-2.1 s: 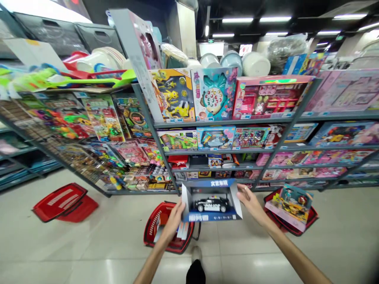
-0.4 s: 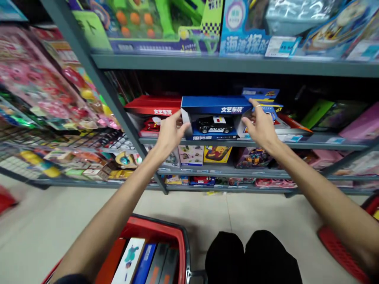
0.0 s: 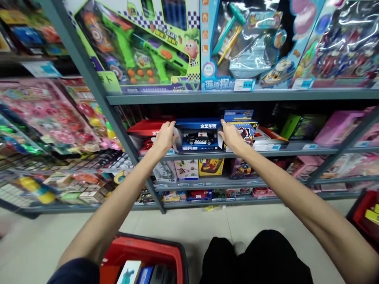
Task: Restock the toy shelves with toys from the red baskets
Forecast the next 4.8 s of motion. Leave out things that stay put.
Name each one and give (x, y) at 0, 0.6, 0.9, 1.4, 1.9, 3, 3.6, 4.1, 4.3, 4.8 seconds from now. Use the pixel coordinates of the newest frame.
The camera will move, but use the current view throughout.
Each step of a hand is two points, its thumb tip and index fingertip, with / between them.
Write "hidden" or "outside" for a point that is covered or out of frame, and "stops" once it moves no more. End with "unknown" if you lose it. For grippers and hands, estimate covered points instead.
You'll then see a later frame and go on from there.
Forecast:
orange toy box with white van: (108, 275) (108, 275) (108, 275) (108, 275) (108, 275) outside outside (170, 237) (190, 210) (200, 155)
left hand: (177, 136)/(175, 123) (180, 130)/(180, 128) (180, 127)/(182, 125) (181, 124)/(183, 124) (175, 147)/(176, 147) outside outside outside (123, 240)/(119, 217) (173, 168)/(158, 140)
right hand: (220, 133)/(221, 120) (216, 127)/(214, 129) (213, 124)/(212, 126) (213, 123)/(212, 125) (203, 155)/(202, 153) outside outside (187, 256)/(203, 212) (223, 216)/(220, 192) (232, 161)/(237, 130)

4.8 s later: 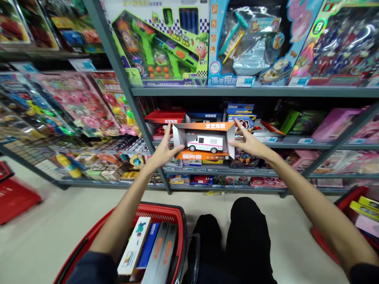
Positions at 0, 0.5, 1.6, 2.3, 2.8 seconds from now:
orange toy box with white van: (204, 141) (205, 125) stops
left hand: (184, 146)/(172, 125) (189, 131)/(184, 112) (192, 124)/(190, 119) (182, 122)/(181, 118) (171, 136)/(171, 136)
right hand: (229, 143)/(236, 120) (225, 130)/(226, 110) (220, 125)/(220, 118) (215, 124)/(218, 117) (180, 138)/(179, 136)

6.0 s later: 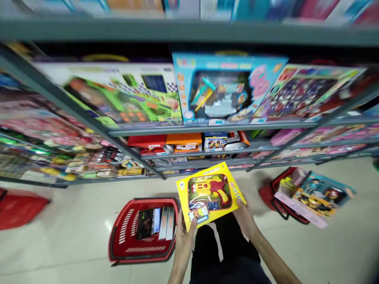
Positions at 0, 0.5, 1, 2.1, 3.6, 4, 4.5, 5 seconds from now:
yellow toy gun box: (210, 196) outside outside hidden hidden hidden hidden outside
right hand: (237, 196)/(235, 191) outside unknown

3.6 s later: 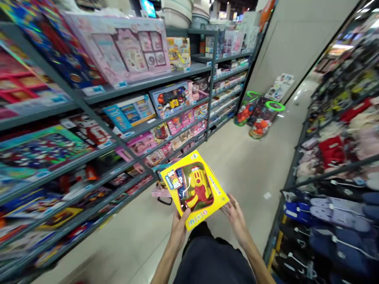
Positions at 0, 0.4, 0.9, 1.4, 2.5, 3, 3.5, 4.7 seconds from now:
yellow toy gun box: (194, 189) (200, 200) outside outside (36, 237) (44, 231) stops
left hand: (191, 208)/(189, 198) (192, 225)/(182, 212) outside outside (38, 241)/(41, 236) (44, 233)/(46, 229) (45, 231)/(47, 228) (61, 230)/(64, 229)
right hand: (230, 207)/(228, 194) (219, 199)/(215, 190) (114, 278)/(119, 261) outside (64, 223)/(65, 217) (65, 221)/(69, 212) (64, 219)/(69, 210) (71, 223)/(72, 222)

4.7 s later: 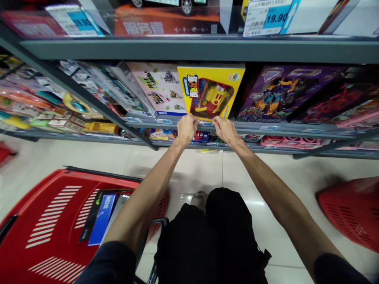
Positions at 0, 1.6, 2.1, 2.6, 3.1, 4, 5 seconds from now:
white and blue building block box: (102, 219) (102, 219) (106, 211) (113, 201) outside (214, 125) (127, 125)
right hand: (214, 122)/(212, 122) (234, 107)/(239, 95) (231, 204)/(226, 196) (221, 202)/(217, 198) (235, 196)/(226, 182) unknown

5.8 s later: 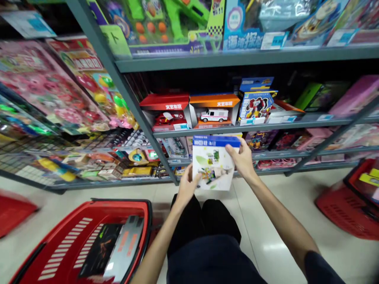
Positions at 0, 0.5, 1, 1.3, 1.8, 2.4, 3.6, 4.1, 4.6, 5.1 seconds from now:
white and blue building block box: (214, 163) (200, 173) (198, 154) (197, 148) (199, 147) stops
left hand: (201, 172)/(196, 161) (192, 183)/(189, 176) (189, 157)/(189, 156) (188, 150)/(188, 149) (189, 154)/(189, 152) (192, 156)/(186, 149) (191, 158)/(192, 159) stops
right hand: (227, 144)/(231, 135) (215, 174)/(215, 170) (209, 155)/(209, 154) (209, 149)/(208, 147) (210, 153)/(209, 149) (206, 154)/(211, 147) (200, 157)/(200, 157) (203, 160)/(201, 157) (201, 158)/(201, 157) (209, 161)/(209, 160)

